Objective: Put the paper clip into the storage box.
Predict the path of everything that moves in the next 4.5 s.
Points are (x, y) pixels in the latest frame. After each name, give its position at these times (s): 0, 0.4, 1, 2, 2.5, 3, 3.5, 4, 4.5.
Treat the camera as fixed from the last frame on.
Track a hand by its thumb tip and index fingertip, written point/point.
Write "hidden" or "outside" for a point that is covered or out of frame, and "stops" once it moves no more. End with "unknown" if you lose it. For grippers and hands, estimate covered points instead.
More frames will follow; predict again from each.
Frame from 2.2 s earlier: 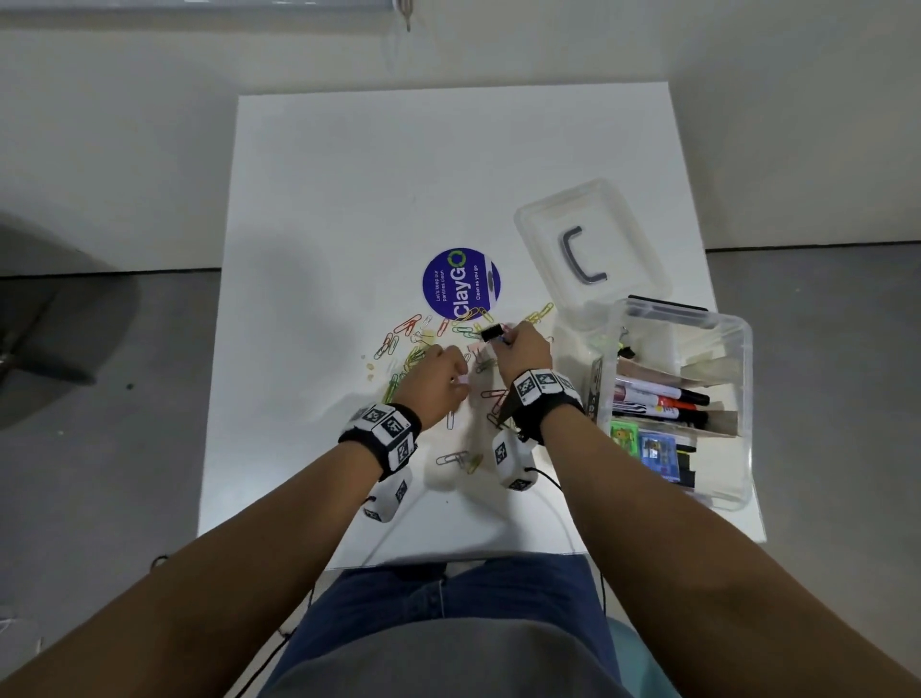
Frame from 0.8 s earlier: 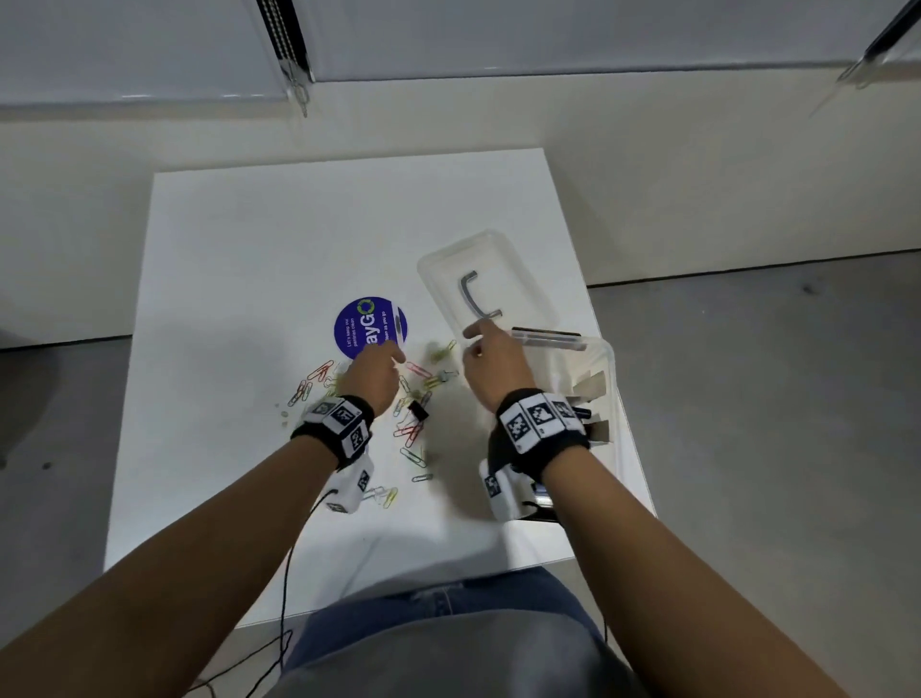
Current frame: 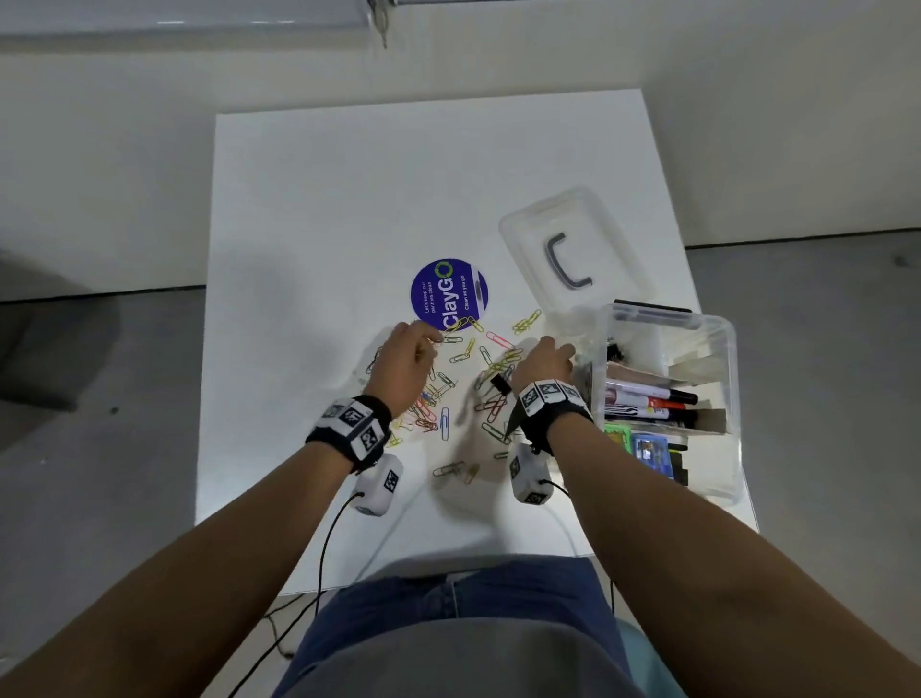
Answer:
left hand: (427, 347)/(438, 343) (420, 345)/(404, 345) (422, 363)/(414, 371) (648, 323)/(639, 344) (474, 327)/(478, 308) (389, 387)/(407, 363) (403, 429)/(409, 415) (543, 373)/(539, 364) (545, 313)/(551, 302)
right hand: (529, 370)/(543, 352) (529, 374)/(523, 371) (493, 394)/(512, 374) (655, 347)/(636, 335) (569, 327)/(555, 302) (488, 375)/(501, 332) (505, 456)/(525, 411) (515, 427)/(515, 413) (519, 436)/(523, 402)

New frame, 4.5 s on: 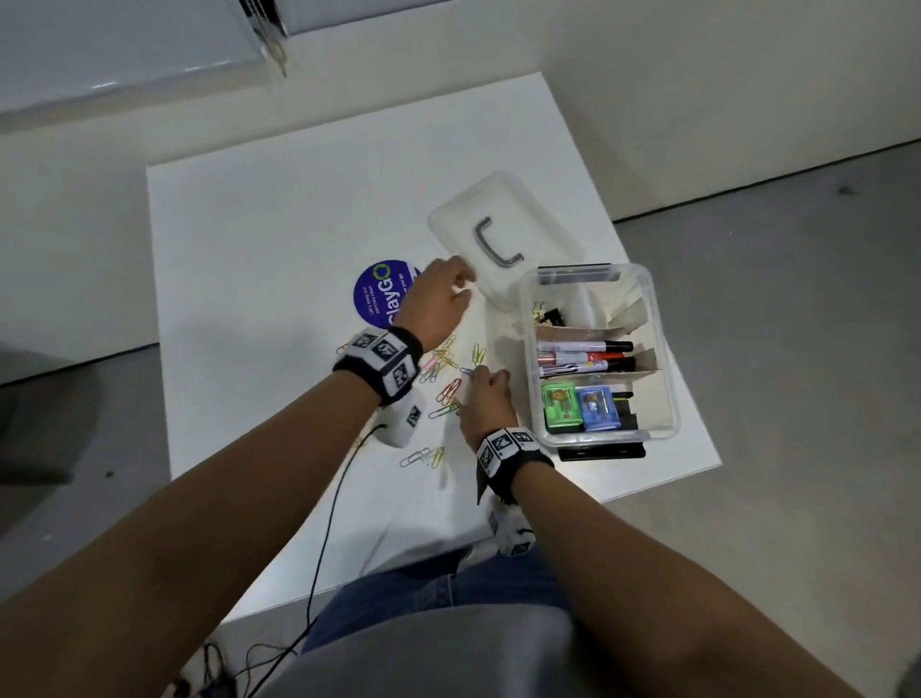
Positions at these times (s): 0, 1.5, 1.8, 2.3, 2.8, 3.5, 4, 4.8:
bunch of coloured paper clips: (446, 383) (489, 310) (607, 272) (416, 393) (416, 393) (395, 403) (409, 393) (421, 396)
left hand: (467, 289)/(472, 278) (456, 321)/(457, 316) (592, 273)/(589, 268) (582, 270)/(598, 264) (420, 350)/(411, 313) (403, 446)/(372, 389) (372, 403)/(383, 390) (632, 268)/(639, 258)
right hand: (474, 412)/(474, 380) (503, 317)/(507, 315) (623, 286)/(627, 287) (630, 290)/(620, 276) (473, 423)/(471, 404) (442, 404)/(427, 366) (451, 364)/(447, 362) (639, 289)/(634, 280)

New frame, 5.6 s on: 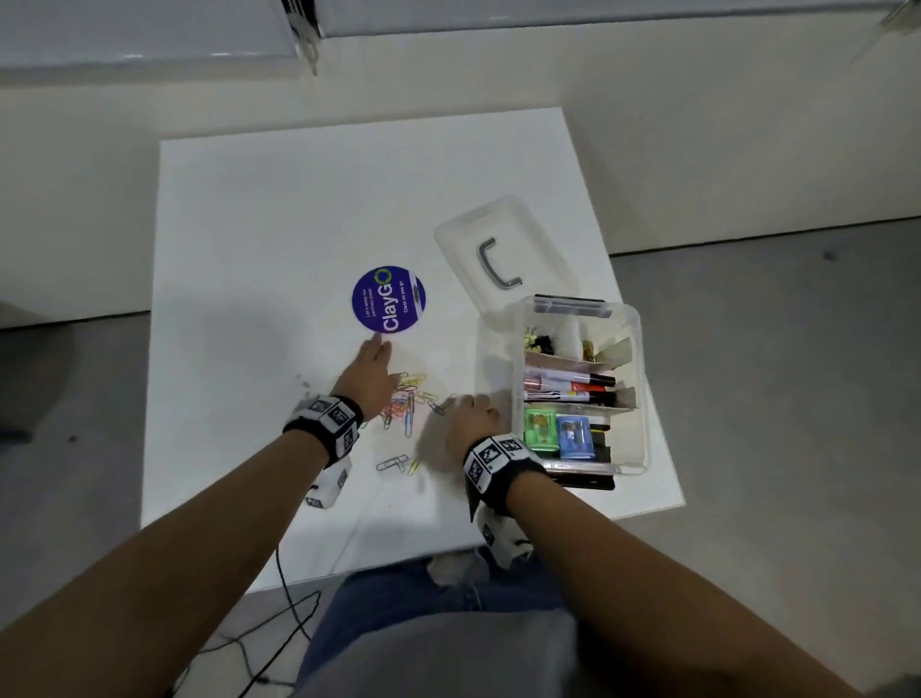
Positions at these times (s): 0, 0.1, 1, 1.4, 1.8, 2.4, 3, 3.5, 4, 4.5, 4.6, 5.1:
bunch of coloured paper clips: (406, 406) (411, 401) (390, 405) (519, 329) (438, 418) (438, 418) (389, 407) (392, 400) (447, 348) (623, 304) (619, 331) (581, 347)
left hand: (395, 373)/(382, 340) (403, 408)/(394, 368) (358, 391)/(364, 383) (506, 312)/(509, 302) (610, 321)/(622, 305) (435, 341)/(438, 341) (376, 436)/(376, 435) (381, 412)/(378, 402) (377, 406)/(377, 399) (387, 394)/(390, 400) (403, 385)/(405, 390) (588, 332)/(592, 331)
right hand: (460, 428)/(468, 404) (456, 426)/(461, 394) (438, 384)/(425, 383) (571, 335)/(562, 327) (636, 340)/(626, 329) (489, 362)/(473, 352) (415, 418)/(415, 376) (425, 399)/(420, 387) (454, 353)/(461, 353) (610, 316)/(618, 317) (618, 335)/(617, 325) (627, 358)/(626, 337)

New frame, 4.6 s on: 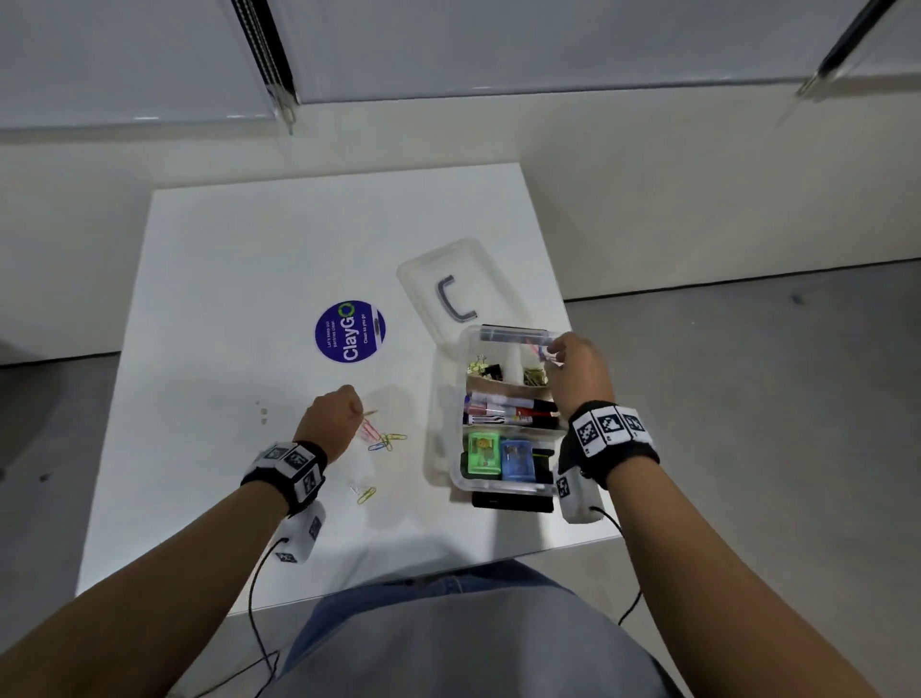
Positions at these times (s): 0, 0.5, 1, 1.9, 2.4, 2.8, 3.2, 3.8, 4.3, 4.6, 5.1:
bunch of coloured paper clips: (547, 354) (516, 371) (516, 371) (358, 429) (360, 424) (360, 423) (429, 345) (389, 394) (363, 426) stops
left hand: (353, 409)/(355, 414) (521, 356)/(525, 355) (370, 385)/(364, 389) (335, 446)/(332, 444) (337, 438)/(336, 434) (333, 435)/(332, 436) (414, 346)/(410, 343) (449, 311)/(457, 306) (337, 421)/(349, 412) (333, 421)/(332, 419) (329, 415)/(324, 419)
right hand: (551, 359)/(551, 350) (562, 382)/(564, 363) (537, 373)/(543, 343) (384, 445)/(393, 424) (388, 435)/(391, 421) (398, 427)/(387, 411) (453, 350)/(438, 337) (499, 341)/(492, 328) (389, 439)/(402, 433) (399, 442)/(399, 428) (366, 430)/(373, 414)

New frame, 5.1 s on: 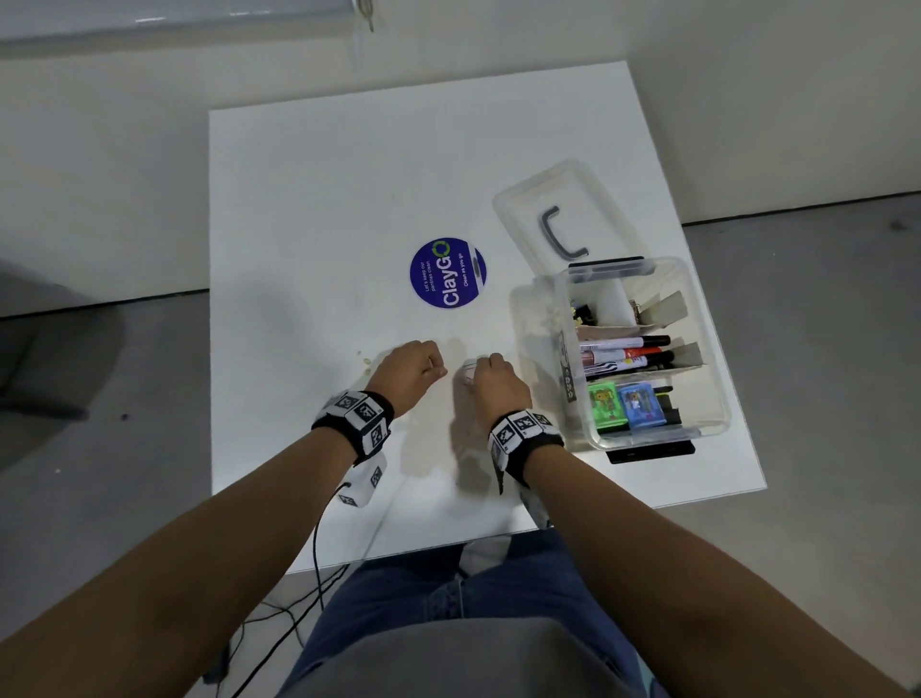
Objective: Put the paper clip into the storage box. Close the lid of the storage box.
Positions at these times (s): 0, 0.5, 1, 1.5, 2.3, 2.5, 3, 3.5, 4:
clear plastic storage box: (640, 354) (640, 354) (640, 354) (636, 357) (529, 364) (529, 347) (527, 337) (517, 348) (517, 348)
clear lid with dark handle: (567, 229) (567, 229) (567, 229) (567, 229) (567, 229) (573, 231) (581, 184) (509, 269) (507, 321)
bunch of coloured paper clips: (469, 371) (548, 338) (661, 289) (498, 329) (498, 329) (498, 329) (498, 329) hidden hidden
left hand: (443, 367)/(436, 370) (466, 365)/(465, 360) (626, 280)/(624, 284) (635, 265)/(645, 247) (447, 302)/(436, 289) (444, 306)/(437, 293) (447, 288)/(437, 268) (440, 249)/(430, 280) (447, 313)/(419, 297)
right hand: (481, 382)/(483, 364) (498, 392)/(497, 385) (658, 289)/(662, 285) (690, 291)/(686, 286) (612, 288)/(600, 271) (621, 293)/(602, 276) (661, 191)/(637, 168) (621, 254)/(623, 227) (604, 322)/(608, 300)

